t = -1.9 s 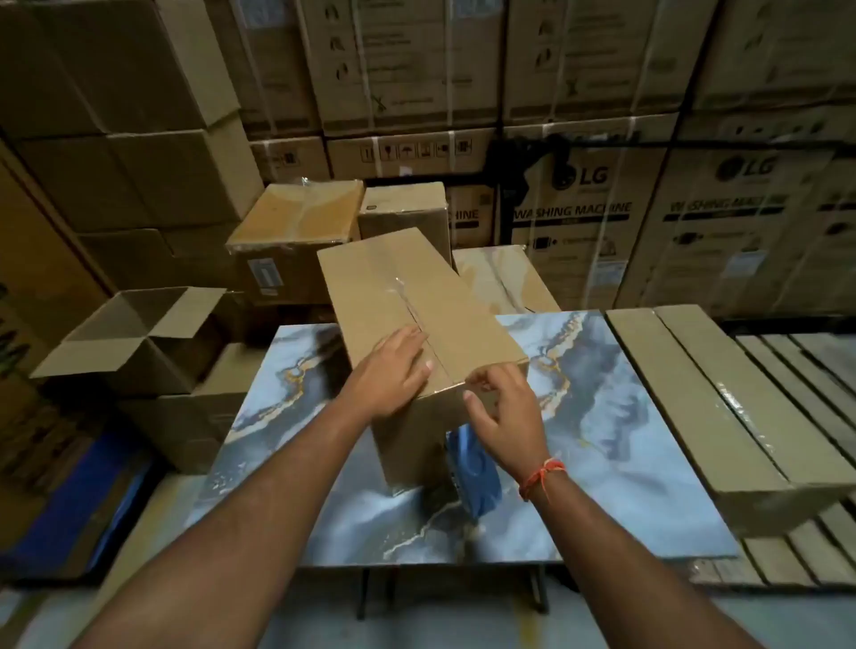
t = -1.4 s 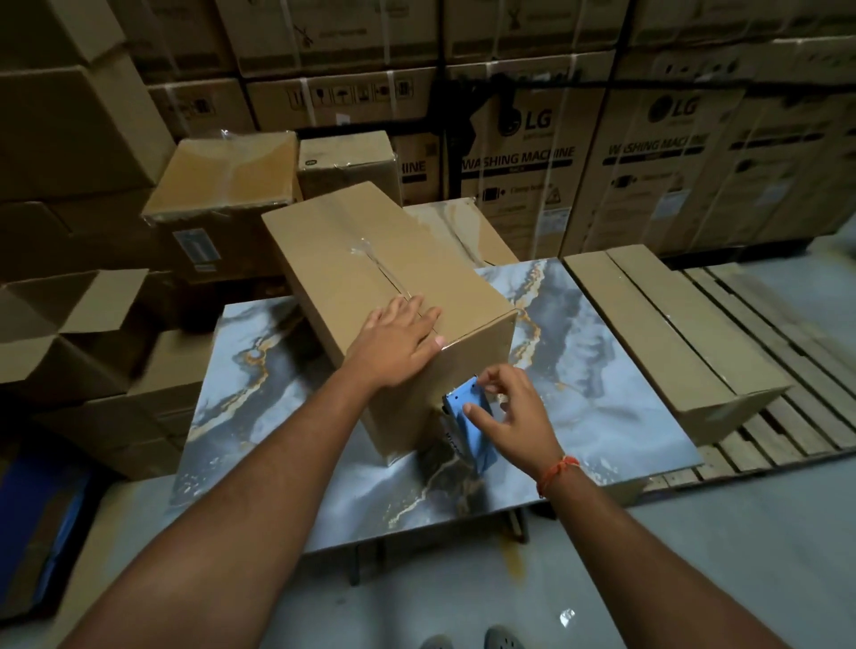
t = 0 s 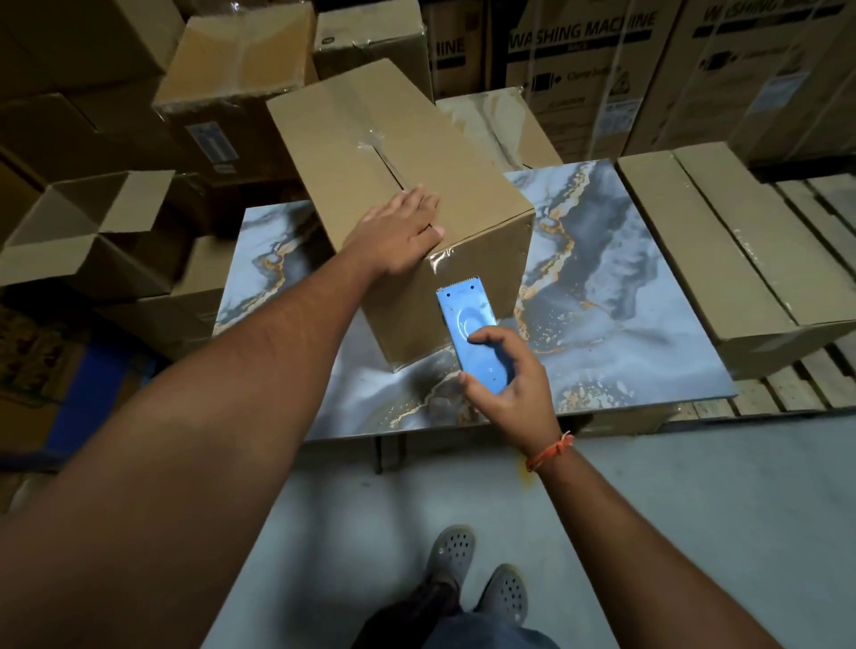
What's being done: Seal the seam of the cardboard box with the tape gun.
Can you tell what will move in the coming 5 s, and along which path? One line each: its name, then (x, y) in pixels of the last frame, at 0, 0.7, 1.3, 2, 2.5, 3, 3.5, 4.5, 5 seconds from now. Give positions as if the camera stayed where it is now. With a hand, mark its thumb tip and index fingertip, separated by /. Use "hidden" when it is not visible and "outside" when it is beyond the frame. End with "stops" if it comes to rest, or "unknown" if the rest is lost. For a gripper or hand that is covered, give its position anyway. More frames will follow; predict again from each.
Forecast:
blue tape gun with clear tape roll: (473, 337) (480, 337) (491, 361) (472, 337) (466, 329) (466, 330) (502, 418) (517, 378) (525, 335)
left hand: (439, 227)/(433, 191) (439, 226)/(434, 191) (439, 225)/(434, 190) (438, 226)/(433, 191) (439, 226)/(433, 190) (445, 230)/(433, 191) (446, 229)/(434, 190) (435, 341)/(466, 289) (477, 321)/(479, 310)
right hand: (462, 377)/(475, 342) (482, 353)/(477, 330) (483, 378)/(484, 354) (457, 348)/(460, 325) (437, 316)/(442, 314) (442, 325)/(449, 314) (489, 423)/(491, 407) (502, 392)/(508, 371) (508, 359)/(519, 332)

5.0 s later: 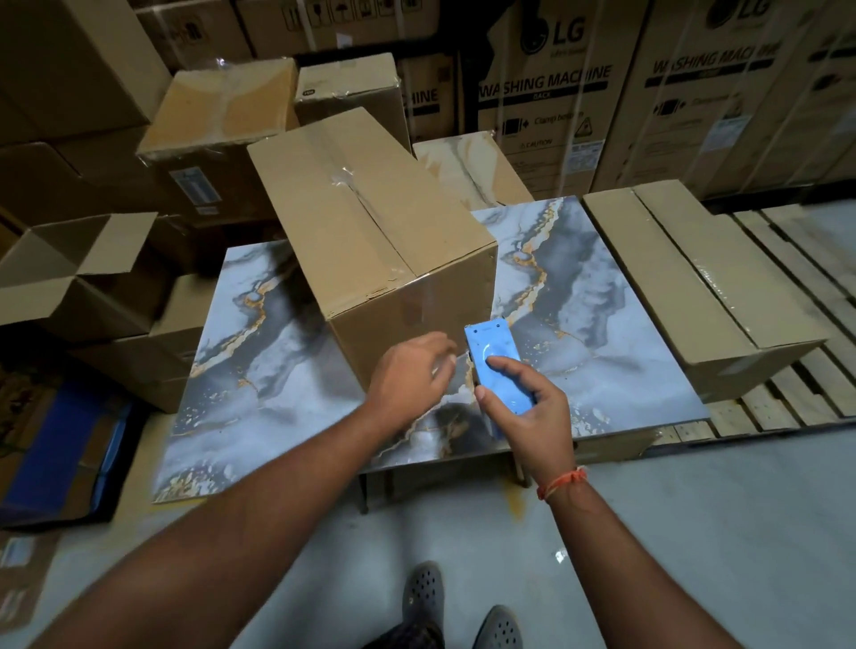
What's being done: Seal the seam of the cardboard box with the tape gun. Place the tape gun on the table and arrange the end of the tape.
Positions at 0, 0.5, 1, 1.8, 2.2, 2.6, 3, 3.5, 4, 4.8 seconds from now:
blue tape gun with clear tape roll: (496, 368) (521, 348) (529, 329) (555, 328) (560, 330) (561, 330) (561, 331) (561, 332) (567, 332) (571, 330)
left hand: (452, 355)/(454, 343) (547, 353)/(528, 346) (551, 340)/(532, 324) (559, 337)/(555, 309) (564, 342)/(558, 312) (563, 347)/(564, 311) (564, 344)/(559, 312) (563, 347)/(559, 314) (574, 345)/(567, 313) (585, 344)/(574, 313)
right hand: (482, 392)/(492, 365) (505, 391)/(548, 339) (521, 372)/(558, 304) (604, 322)/(605, 291) (598, 302)/(587, 283) (589, 305)/(577, 286) (597, 303)/(585, 284) (602, 302)/(600, 298) (601, 292)/(615, 309) (597, 303)/(600, 300)

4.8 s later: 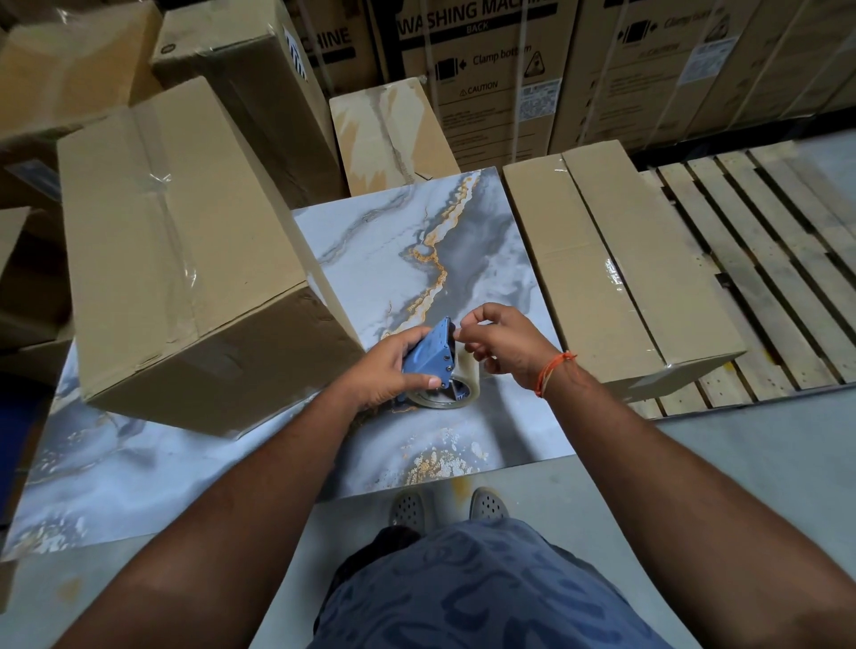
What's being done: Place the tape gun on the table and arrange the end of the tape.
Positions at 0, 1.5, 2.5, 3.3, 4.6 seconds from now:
blue tape gun with clear tape roll: (435, 364) (413, 367) (418, 370) (430, 373) (421, 357)
left hand: (444, 385)/(444, 339) (420, 390)/(416, 340) (420, 393)/(423, 341) (437, 397)/(432, 345) (419, 397)/(405, 340)
right hand: (456, 336)/(463, 331) (461, 343)/(468, 326) (473, 331)/(487, 328) (476, 323)/(487, 317) (475, 301)/(487, 299)

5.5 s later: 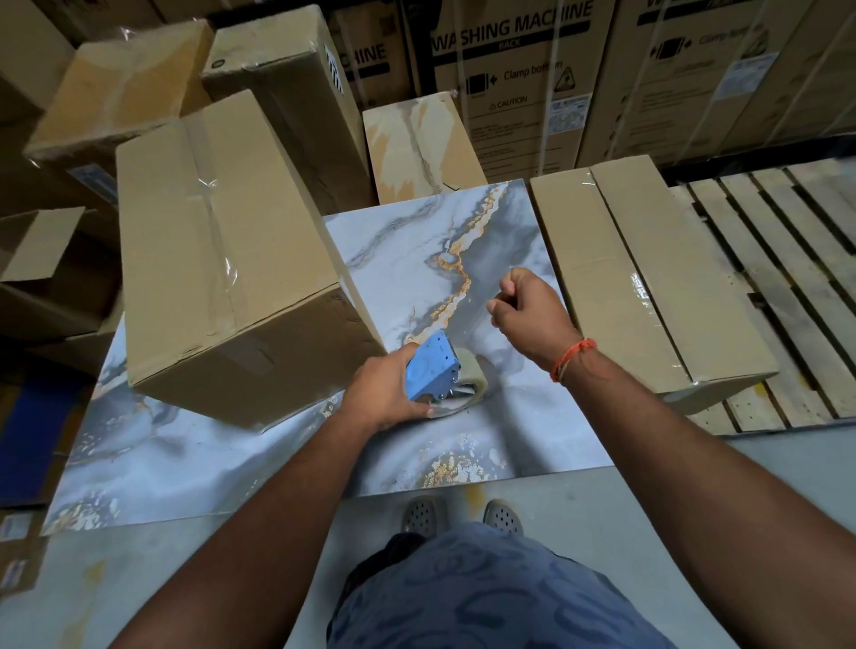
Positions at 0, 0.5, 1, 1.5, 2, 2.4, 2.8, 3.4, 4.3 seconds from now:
blue tape gun with clear tape roll: (439, 373) (428, 372) (436, 382) (472, 391) (473, 393) (468, 387) stops
left hand: (437, 409)/(427, 358) (424, 407)/(414, 359) (446, 410)/(425, 370) (492, 382)/(471, 365) (492, 376)/(469, 365) (537, 355)/(538, 340) (559, 359)/(557, 359) (552, 355)/(551, 355) (539, 349)/(551, 337)
right hand: (498, 304)/(509, 299) (507, 266)/(525, 258) (551, 317)/(562, 311) (583, 350)/(596, 345) (584, 356)/(596, 348) (588, 353)/(598, 342) (589, 356)/(597, 345) (550, 374)/(575, 369) (558, 373)/(560, 370)

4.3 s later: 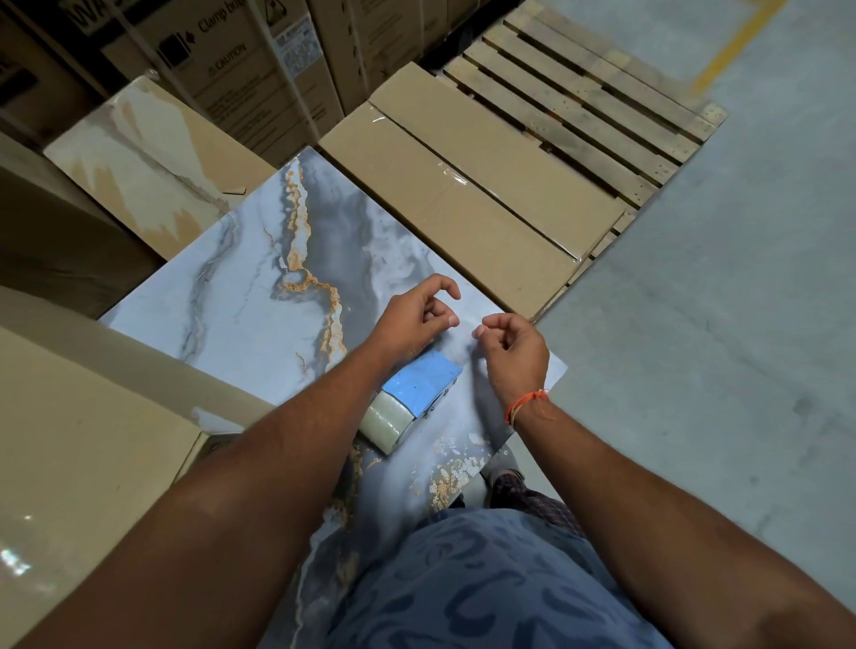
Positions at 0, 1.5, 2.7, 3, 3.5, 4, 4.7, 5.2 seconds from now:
blue tape gun with clear tape roll: (409, 396) (409, 396) (415, 380) (413, 382) (408, 392) (402, 400) (401, 351) (422, 352)
left hand: (452, 320)/(457, 302) (452, 331)/(454, 324) (429, 398)/(403, 378) (432, 393)/(405, 375) (426, 397)/(402, 376) (406, 399)/(407, 385) (409, 376)/(401, 336) (429, 377)/(409, 342)
right hand: (483, 330)/(483, 326) (475, 337)/(473, 330) (443, 355)/(438, 355) (437, 365)/(431, 365) (466, 386)/(434, 351) (458, 373)/(432, 342) (457, 371)/(427, 339) (464, 366)/(444, 329)

